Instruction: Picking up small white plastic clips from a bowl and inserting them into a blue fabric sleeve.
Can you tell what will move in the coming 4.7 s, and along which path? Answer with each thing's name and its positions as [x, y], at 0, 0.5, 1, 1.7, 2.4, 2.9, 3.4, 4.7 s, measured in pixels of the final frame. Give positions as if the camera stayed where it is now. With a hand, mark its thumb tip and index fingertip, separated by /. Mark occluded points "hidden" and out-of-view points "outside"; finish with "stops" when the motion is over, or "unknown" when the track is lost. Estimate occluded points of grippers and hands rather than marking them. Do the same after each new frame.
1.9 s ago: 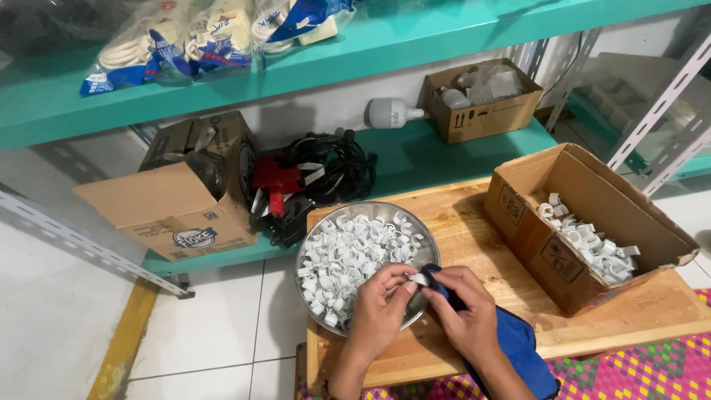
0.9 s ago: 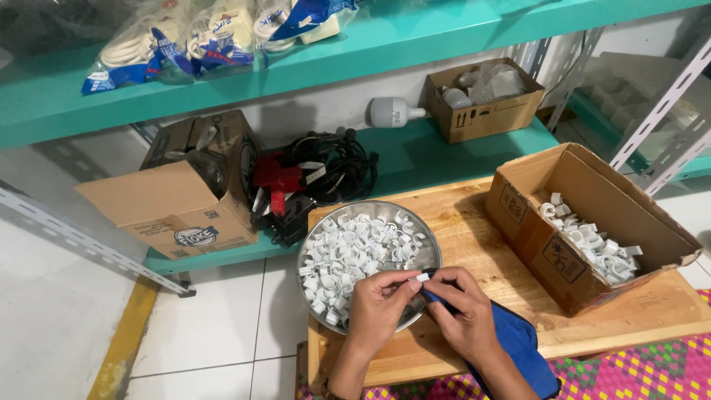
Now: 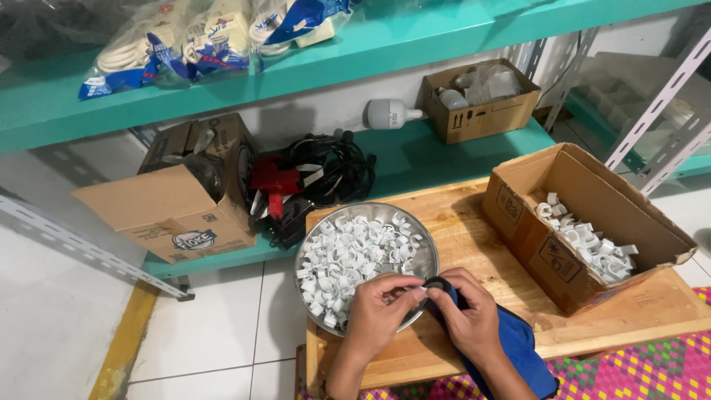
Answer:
blue cloth with black trim: [511, 336] [514, 338] [507, 335] [512, 338] [494, 339] [599, 324] [569, 329] [508, 331]
small white plastic clip: [421, 290] [412, 280] [418, 281] [407, 276] [499, 272] hidden hidden hidden
left hand: [426, 292]/[427, 284] [408, 280]/[412, 282] [418, 286]/[423, 273] [412, 279]/[409, 277] [502, 277]/[492, 259] [617, 245]/[597, 229] [560, 267]/[567, 262] [403, 277]/[404, 256]
right hand: [429, 288]/[430, 290] [449, 281]/[449, 277] [427, 296]/[422, 283] [437, 282]/[436, 273] [509, 288]/[507, 284] [663, 256]/[653, 263] [584, 267]/[582, 263] [428, 275]/[426, 267]

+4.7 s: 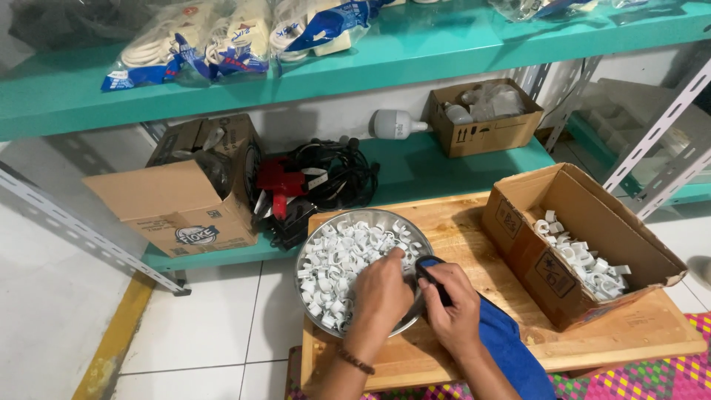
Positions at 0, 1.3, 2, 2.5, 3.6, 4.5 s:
small white plastic clip: hidden [413, 270] [411, 271] [404, 274] [409, 274] [406, 283]
left hand: [401, 282]/[403, 262] [416, 283]/[418, 263] [414, 281]/[415, 266] [405, 272]/[412, 277] [408, 276]/[415, 267] [402, 274]/[409, 267]
right hand: [425, 281]/[424, 272] [417, 284]/[418, 277] [415, 288]/[416, 277] [419, 286]/[419, 275] [412, 288]/[416, 281] [410, 292]/[418, 278]

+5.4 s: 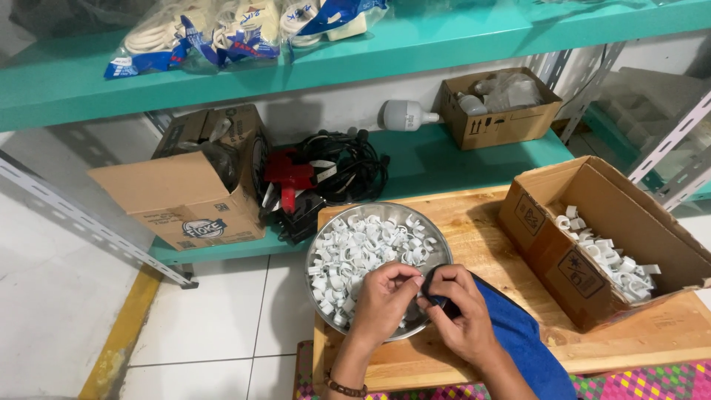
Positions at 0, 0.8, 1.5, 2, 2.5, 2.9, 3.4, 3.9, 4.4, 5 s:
small white plastic clip: [420, 288] [408, 279] [409, 280] [408, 281] [406, 280] [413, 286] [415, 288] [422, 281] [421, 274] [418, 275]
left hand: [422, 280]/[427, 278] [408, 270]/[413, 275] [413, 272]/[418, 277] [410, 270]/[414, 278] [405, 266]/[409, 273] [410, 272]/[416, 279] [415, 271]/[413, 275] [430, 287]/[428, 266] [428, 286]/[426, 263] [414, 274]/[427, 263]
right hand: [422, 299]/[429, 293] [413, 307]/[412, 293] [418, 301]/[416, 288] [421, 300]/[417, 289] [421, 300]/[416, 291] [431, 291]/[427, 282] [424, 297]/[425, 288] [434, 289]/[434, 275] [436, 286]/[434, 275] [431, 288]/[428, 274]

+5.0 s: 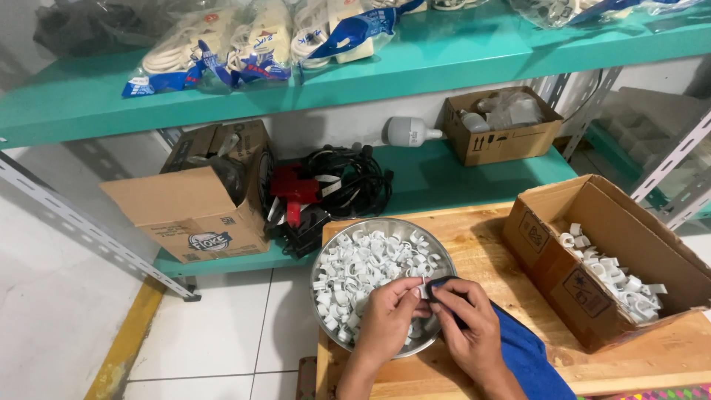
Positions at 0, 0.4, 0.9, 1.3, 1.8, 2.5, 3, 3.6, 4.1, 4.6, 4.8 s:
blue cloth with black trim: [518, 344] [515, 343] [515, 343] [516, 344] [516, 344] [517, 344] [516, 344] [523, 350] [534, 369] [619, 369] [607, 375]
small white plastic clip: [423, 291] [420, 290] [419, 290] [422, 295] [425, 296] [428, 292] [427, 291] [415, 282] [536, 297] hidden hidden
left hand: [419, 290]/[432, 279] [421, 293]/[426, 278] [415, 290]/[421, 285] [420, 293]/[431, 285] [420, 294]/[430, 285] [431, 297]/[432, 280] [428, 297]/[437, 286] [412, 285]/[416, 271] [536, 297]/[539, 285] [662, 283]/[649, 262] [619, 298]/[633, 292]
right hand: [437, 304]/[433, 290] [430, 311]/[423, 297] [435, 305]/[430, 291] [443, 306]/[435, 300] [436, 305]/[437, 295] [439, 301]/[439, 288] [436, 303]/[436, 285] [445, 299]/[446, 289] [583, 311]/[581, 307] [698, 308]/[704, 321] [644, 311]/[639, 308]

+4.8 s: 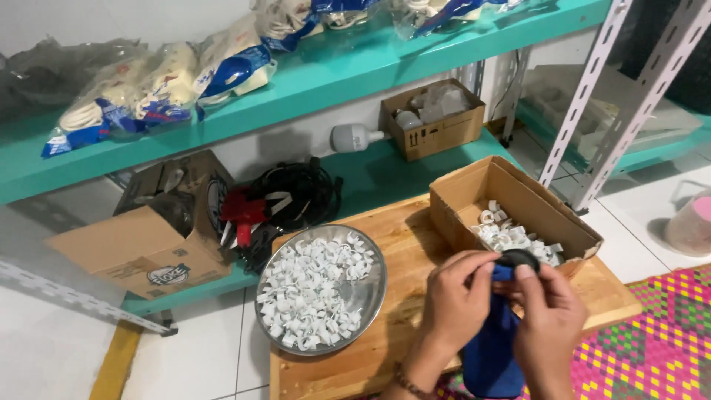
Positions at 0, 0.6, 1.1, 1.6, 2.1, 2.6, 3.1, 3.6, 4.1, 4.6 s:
blue cloth with black trim: [492, 330] [429, 341] [428, 340] [426, 339] [426, 339] [423, 337] stops
small white plastic clip: hidden hidden hidden [340, 278] [353, 288] [352, 293] [348, 292] [346, 294] stops
left hand: [485, 262]/[499, 255] [319, 308]/[331, 295] [333, 306]/[335, 292] [340, 287]/[342, 278] [356, 296]/[358, 290] [350, 293]/[357, 281] [347, 290]/[349, 283] stops
right hand: [523, 269]/[521, 267] [366, 303]/[364, 294] [365, 305]/[364, 294] [368, 295]/[367, 286] [367, 296]/[367, 287] [364, 297]/[364, 288] [359, 300]/[359, 291] [357, 307]/[354, 300] [358, 302]/[355, 296] [354, 302]/[354, 289]

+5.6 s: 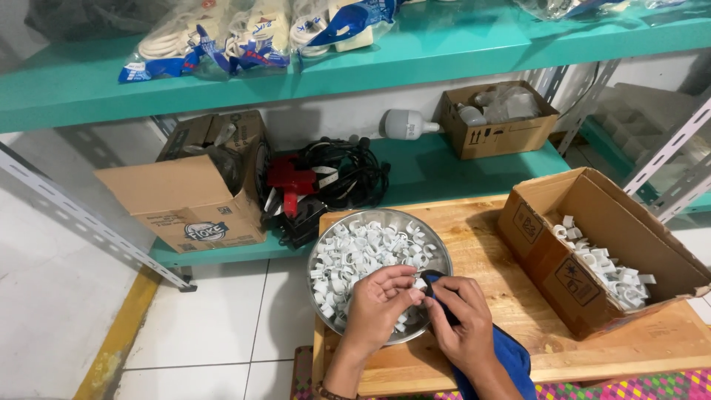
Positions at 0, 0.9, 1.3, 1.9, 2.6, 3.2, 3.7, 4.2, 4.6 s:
right hand: [428, 298]/[430, 292] [432, 298]/[431, 286] [430, 298]/[427, 277] [433, 299]/[423, 280] [429, 301]/[425, 288] [436, 296]/[435, 284] [439, 296]/[435, 290] [441, 295]/[437, 290] [428, 303]/[426, 282]

